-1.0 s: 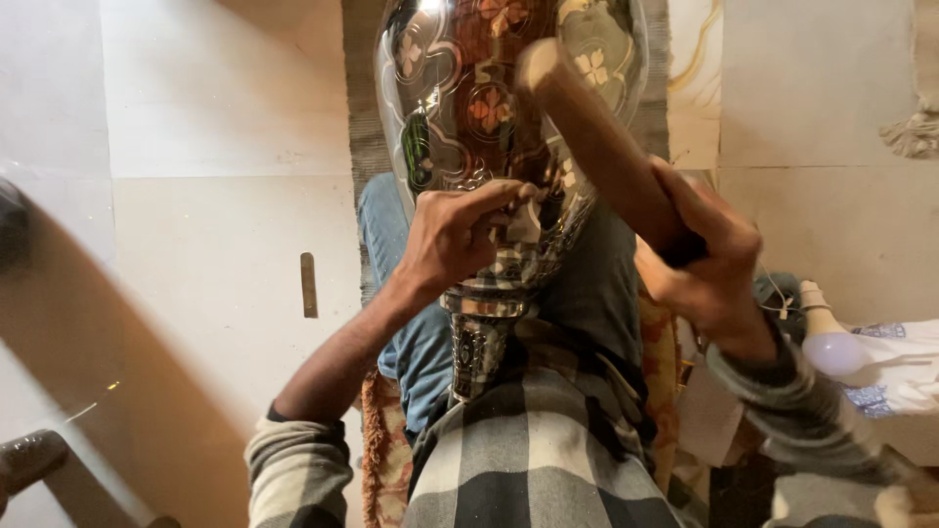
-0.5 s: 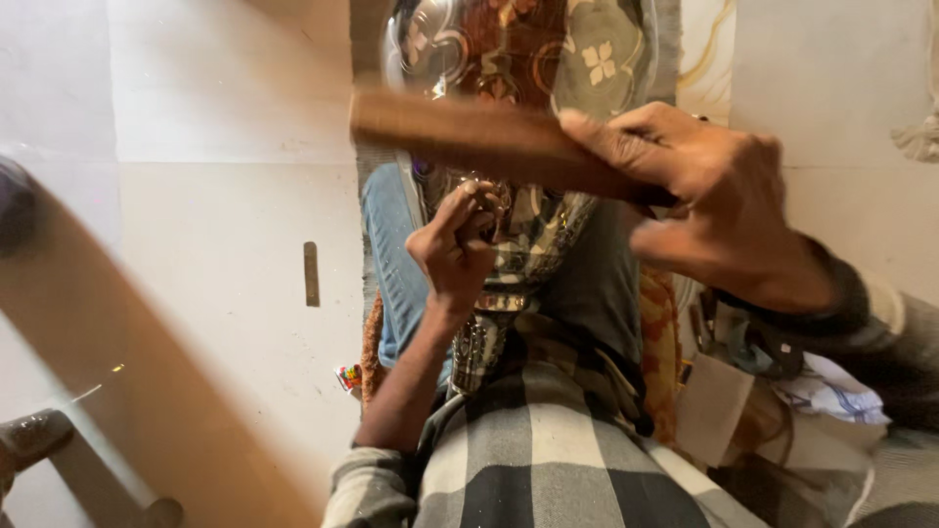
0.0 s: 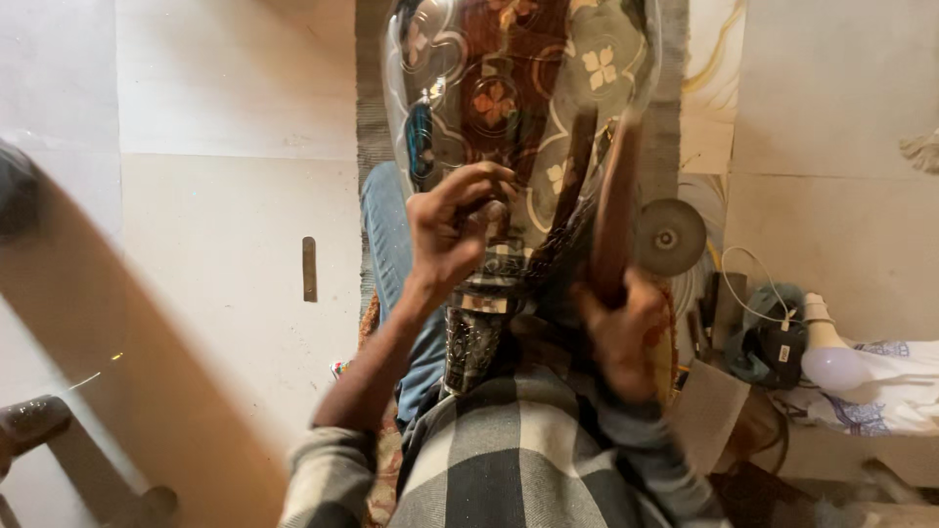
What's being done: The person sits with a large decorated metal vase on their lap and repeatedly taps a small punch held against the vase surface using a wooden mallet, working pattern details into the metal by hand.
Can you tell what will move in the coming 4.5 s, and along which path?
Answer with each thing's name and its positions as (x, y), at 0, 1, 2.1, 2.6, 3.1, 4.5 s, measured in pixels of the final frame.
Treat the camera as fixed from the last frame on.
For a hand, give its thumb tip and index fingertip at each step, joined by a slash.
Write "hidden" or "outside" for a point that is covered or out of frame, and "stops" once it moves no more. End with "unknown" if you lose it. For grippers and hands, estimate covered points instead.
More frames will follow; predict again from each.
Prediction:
wooden mallet stick: (615, 213) (569, 212) (611, 315) (644, 281) (574, 232) (654, 247)
small metal punch: (500, 195) hidden hidden (558, 255) hidden (546, 234)
left hand: (491, 200)/(501, 172) (501, 216)/(535, 202) (535, 262)/(561, 273) (514, 241)/(567, 241) (497, 240)/(524, 217) (504, 244)/(548, 223)
right hand: (578, 279)/(601, 259) (638, 265)/(641, 195) (594, 350)/(612, 335) (618, 335)/(640, 299) (654, 280)/(648, 213) (641, 314)/(654, 281)

